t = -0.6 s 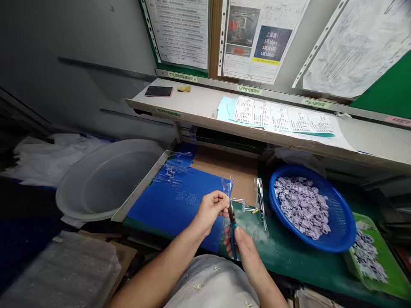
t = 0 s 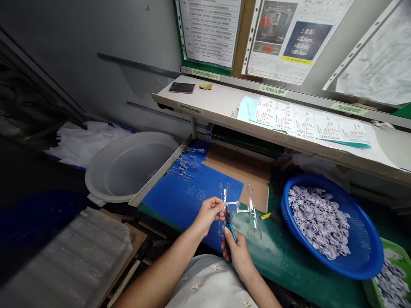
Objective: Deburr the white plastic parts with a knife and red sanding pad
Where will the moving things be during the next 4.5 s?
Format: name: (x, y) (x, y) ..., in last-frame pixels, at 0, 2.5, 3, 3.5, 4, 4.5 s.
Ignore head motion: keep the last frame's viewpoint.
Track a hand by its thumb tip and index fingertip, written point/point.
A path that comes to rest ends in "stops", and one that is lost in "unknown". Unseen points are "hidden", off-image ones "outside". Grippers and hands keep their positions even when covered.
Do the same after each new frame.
blue-handled cutting pliers: (229, 224) hidden (222, 216) (194, 205) (148, 189) (108, 175)
clear plastic part: (253, 210) (228, 198) (213, 195) (179, 191) (140, 172) (91, 173)
clear plastic runner: (238, 206) (239, 202) (228, 195) (194, 187) (154, 168) (104, 160)
left hand: (228, 202)/(224, 207) (232, 195)/(230, 199) (218, 188)/(214, 194) (181, 183)/(180, 189) (139, 169)/(141, 174) (94, 163)/(93, 165)

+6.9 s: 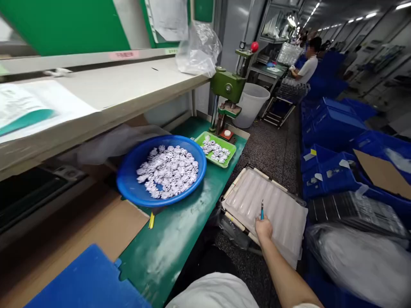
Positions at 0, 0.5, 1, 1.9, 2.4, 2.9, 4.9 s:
blue-handled cutting pliers: (262, 212) (265, 192) (244, 202) outside outside outside outside
clear plastic part: (259, 217) (264, 200) hidden hidden hidden hidden hidden
clear plastic part: hidden hidden (139, 225) outside outside outside hidden
clear plastic part: hidden hidden (164, 203) outside outside outside outside
clear plastic runner: hidden hidden (150, 222) outside outside outside outside
right hand: (256, 216)/(260, 216) (263, 197)/(266, 198) (246, 196)/(245, 204) outside outside outside outside

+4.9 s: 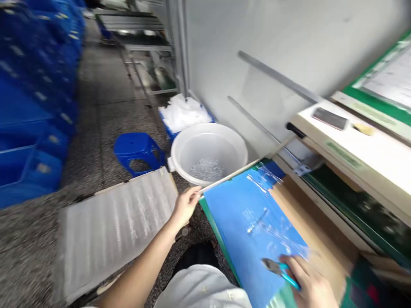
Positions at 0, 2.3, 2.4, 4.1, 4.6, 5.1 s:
blue-handled cutting pliers: (283, 272) (224, 166) (229, 167) hidden outside outside
clear plastic part: (258, 222) (205, 162) (210, 163) outside outside hidden
clear plastic runner: (277, 233) (224, 153) (220, 158) hidden hidden hidden
left hand: (201, 196)/(203, 190) (207, 150)/(208, 154) (212, 155)/(210, 159) unknown
right hand: (292, 273)/(276, 267) (219, 165)/(220, 170) (223, 168)/(224, 175) outside outside outside

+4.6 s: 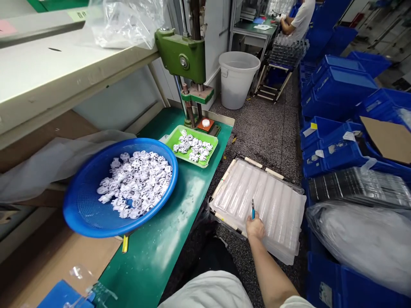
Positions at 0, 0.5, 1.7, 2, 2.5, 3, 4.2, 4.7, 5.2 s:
blue-handled cutting pliers: (253, 210) (252, 211) outside outside outside outside hidden hidden hidden
clear plastic part: hidden (80, 295) hidden outside outside hidden hidden hidden hidden
clear plastic runner: hidden (104, 287) (139, 248) (139, 256) (151, 262) (140, 257) stops
right hand: (248, 217)/(254, 217) (247, 215)/(251, 216) outside outside outside outside unknown

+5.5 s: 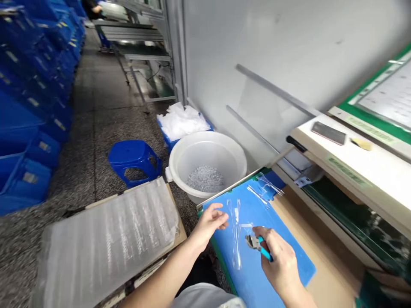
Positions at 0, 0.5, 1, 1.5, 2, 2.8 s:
blue-handled cutting pliers: (259, 247) (317, 278) (290, 276) (260, 236) (224, 177) (298, 234)
clear plastic part: (236, 233) (267, 231) (280, 242) (250, 214) (211, 169) (289, 207)
clear plastic runner: (249, 227) (295, 233) (320, 265) (275, 220) (226, 173) hidden
left hand: (233, 220)/(231, 212) (283, 240)/(273, 237) (305, 265)/(289, 261) (264, 222)/(254, 222) (217, 171)/(211, 173) (310, 218)/(295, 216)
right hand: (266, 242)/(252, 236) (306, 282)/(294, 274) (294, 291)/(277, 292) (259, 242)/(253, 258) (220, 179)/(217, 187) (301, 237)/(284, 242)

